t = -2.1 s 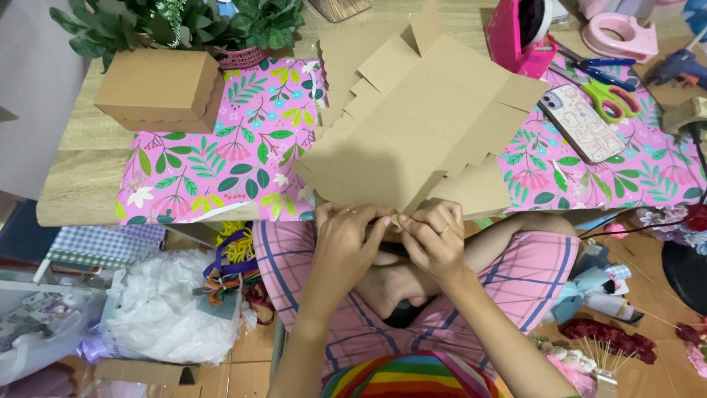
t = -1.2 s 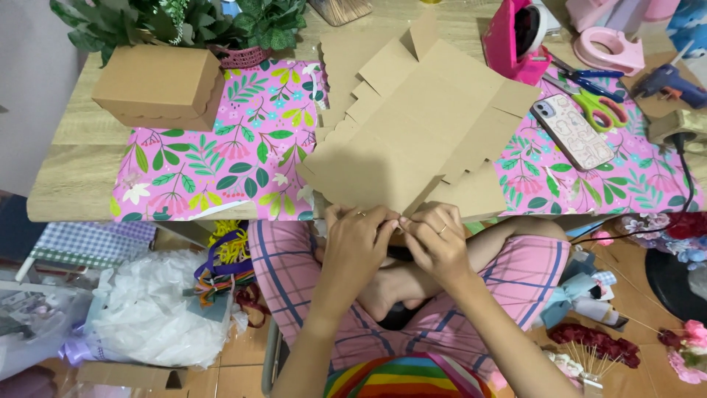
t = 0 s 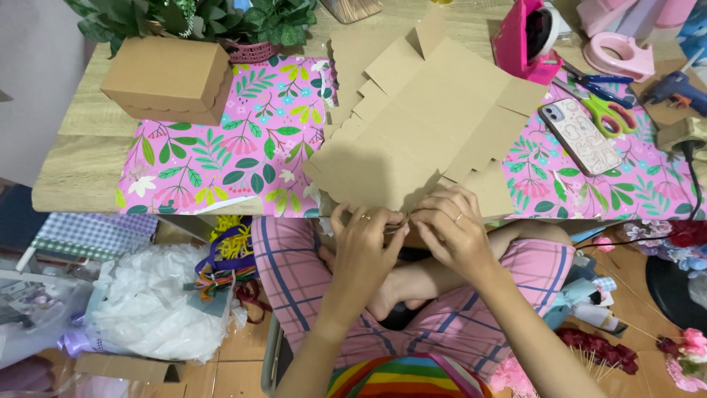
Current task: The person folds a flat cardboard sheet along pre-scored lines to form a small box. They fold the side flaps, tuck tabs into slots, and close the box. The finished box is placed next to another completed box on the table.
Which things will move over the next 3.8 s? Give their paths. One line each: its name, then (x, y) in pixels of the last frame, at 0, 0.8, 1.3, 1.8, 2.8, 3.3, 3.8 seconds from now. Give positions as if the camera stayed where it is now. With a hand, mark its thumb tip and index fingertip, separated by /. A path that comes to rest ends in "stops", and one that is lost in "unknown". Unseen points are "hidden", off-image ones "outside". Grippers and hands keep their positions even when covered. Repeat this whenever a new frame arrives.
brown cardboard box blank with scalloped flaps: (422, 124) (419, 124) (421, 124) (424, 122) (422, 125) (431, 131) (426, 144)
left hand: (406, 231)/(399, 222) (403, 217)/(388, 222) (406, 222)/(396, 230) (410, 218)/(400, 216) (393, 211)/(397, 222) (370, 174)/(381, 157) (341, 171)/(339, 175)
right hand: (414, 219)/(414, 219) (409, 220)/(414, 222) (409, 219)/(413, 221) (416, 219)/(425, 224) (408, 225)/(412, 229) (417, 221)/(422, 230) (431, 251)/(436, 258)

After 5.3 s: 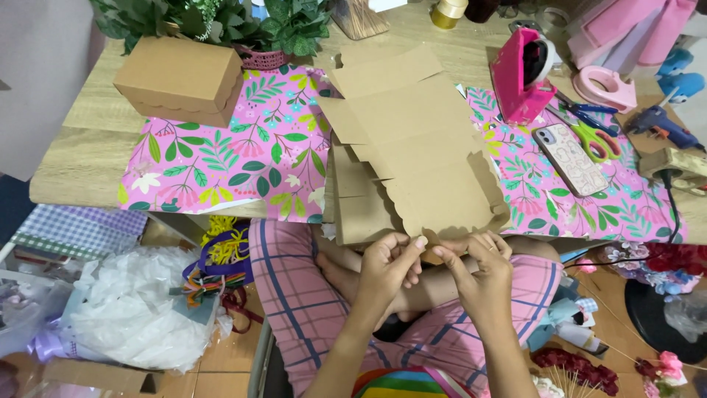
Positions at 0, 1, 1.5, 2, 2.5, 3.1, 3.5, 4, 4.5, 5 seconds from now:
brown cardboard box blank with scalloped flaps: (414, 144) (420, 144) (418, 143) (421, 142) (422, 143) (423, 142) (421, 144) (417, 147) (407, 154) (401, 152)
left hand: (423, 240)/(421, 252) (423, 241)/(425, 253) (416, 242)/(419, 248) (415, 244)/(417, 248) (420, 244)/(418, 257) (427, 244)/(419, 258) (390, 235)/(400, 242) (396, 239)/(402, 228) (359, 229)/(350, 196) (393, 265)/(369, 222)
right hand: (436, 249)/(440, 252) (430, 253)/(433, 248) (429, 255)/(425, 244) (429, 256)/(425, 253) (422, 255)/(424, 240) (425, 252)/(428, 249) (425, 245)/(436, 254) (433, 246)/(446, 260) (492, 236)/(489, 218) (488, 232)/(476, 211)

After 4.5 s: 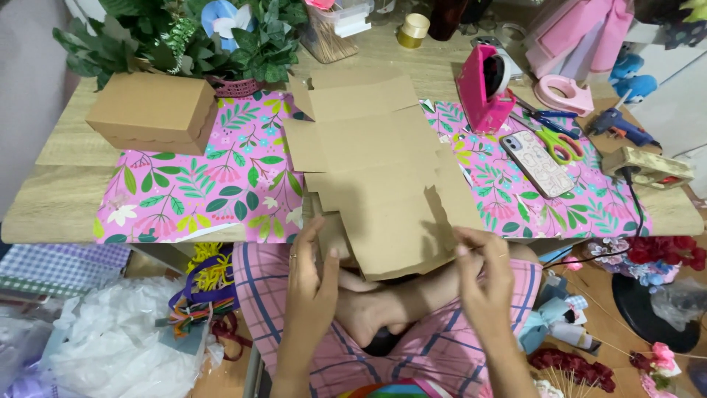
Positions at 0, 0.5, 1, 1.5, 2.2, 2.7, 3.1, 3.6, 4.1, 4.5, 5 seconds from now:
brown cardboard box blank with scalloped flaps: (376, 175) (372, 172) (386, 178) (411, 157) (400, 150) (400, 151) (404, 152) (402, 149) (394, 149) (410, 172) (406, 184)
left hand: (332, 251)/(323, 219) (372, 282)/(345, 241) (379, 286)/(350, 239) (368, 200)/(348, 154) (364, 177)/(337, 140) (426, 228)/(389, 172) (417, 227)/(388, 179) (412, 223)/(382, 178) (410, 223)/(376, 181) (407, 228)/(390, 203) (411, 252)/(395, 219)
right hand: (460, 247)/(457, 230) (459, 243)/(448, 223) (503, 260)/(484, 240) (469, 170)/(477, 146) (463, 178)/(459, 169) (440, 197)/(432, 178) (423, 203)/(424, 206) (423, 203)/(424, 210) (415, 205)/(414, 208) (393, 215)/(378, 185) (398, 221)/(375, 192)

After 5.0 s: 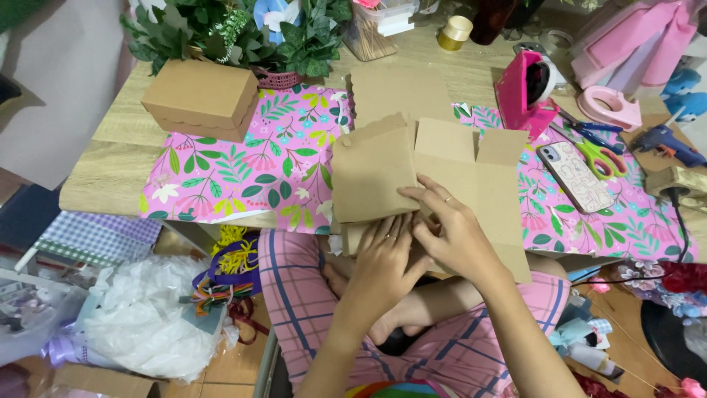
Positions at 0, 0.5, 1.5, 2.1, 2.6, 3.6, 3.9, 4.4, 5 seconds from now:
brown cardboard box blank with scalloped flaps: (431, 188) (412, 188) (421, 183) (421, 182) (419, 186) (423, 185) (420, 184) (416, 181) (410, 180)
left hand: (430, 257)/(416, 222) (357, 235)/(391, 209) (433, 215)/(428, 221) (446, 199)/(435, 216) (441, 207)/(434, 223) (441, 214)/(435, 227) (441, 215)/(436, 222) (441, 209)/(435, 222) (434, 216)/(430, 226)
right hand: (420, 225)/(398, 193) (431, 283)/(423, 234) (431, 247)/(434, 249) (460, 243)/(454, 251) (442, 252)/(442, 255) (444, 247)/(442, 251) (443, 243)/(440, 248) stops

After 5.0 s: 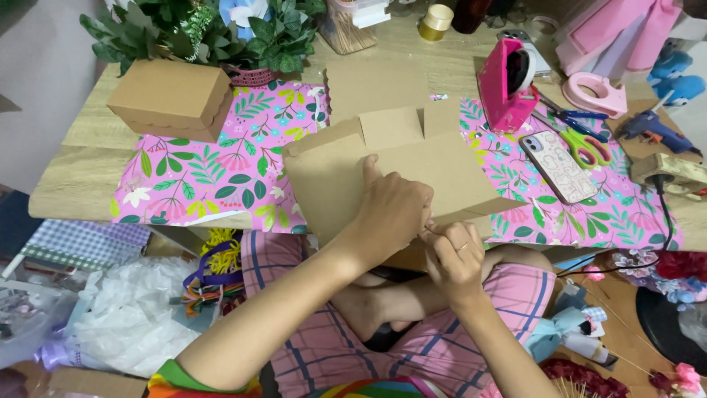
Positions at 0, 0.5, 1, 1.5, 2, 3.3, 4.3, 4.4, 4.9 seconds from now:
brown cardboard box blank with scalloped flaps: (395, 171) (393, 170) (388, 172) (385, 174) (381, 174) stops
left hand: (421, 207)/(417, 217) (410, 216)/(408, 205) (409, 211)/(408, 203) (409, 215)/(409, 211) (409, 215)/(408, 219) (409, 213)/(407, 213) (373, 241)/(387, 225) (371, 242)/(388, 230) (380, 243)/(395, 234)
right hand: (428, 230)/(426, 238) (431, 229)/(427, 230) (419, 227)/(415, 229) (419, 226)/(416, 231) (420, 221)/(417, 228) (420, 217)/(422, 216) (477, 230)/(475, 218) (481, 229)/(479, 219) (455, 226)/(437, 211)

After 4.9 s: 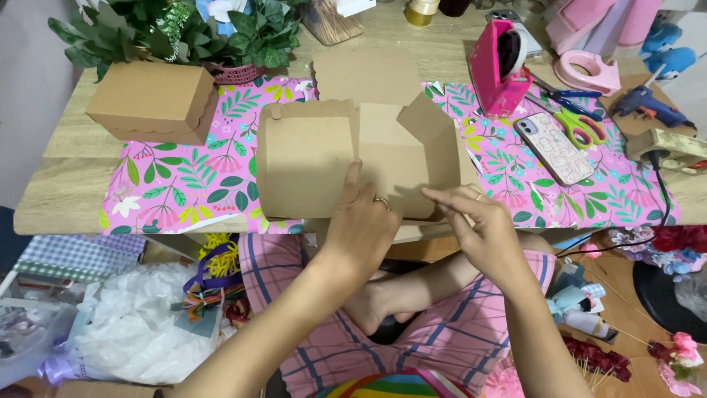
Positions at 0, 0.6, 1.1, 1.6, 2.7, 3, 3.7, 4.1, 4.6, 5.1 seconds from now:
brown cardboard box blank with scalloped flaps: (362, 164) (360, 165) (358, 169) (355, 169) (357, 168) (353, 170) (351, 171) (351, 171) (352, 165) (382, 142)
left hand: (368, 232)/(383, 222) (423, 201)/(415, 208) (423, 208)/(426, 202) (422, 203)/(425, 200) (425, 211)/(441, 210) (422, 212)/(433, 215) (429, 220)/(422, 220) (425, 217)/(415, 220) (423, 221)/(413, 223) (381, 234)/(389, 231)
right hand: (442, 210)/(423, 196) (441, 212)/(440, 214) (439, 226)/(442, 220) (440, 222)/(436, 230) (437, 218)/(437, 227) (430, 219)/(431, 223) (435, 220)/(433, 222) (436, 222)/(434, 222) (431, 220)/(437, 206) (492, 199)/(492, 161)

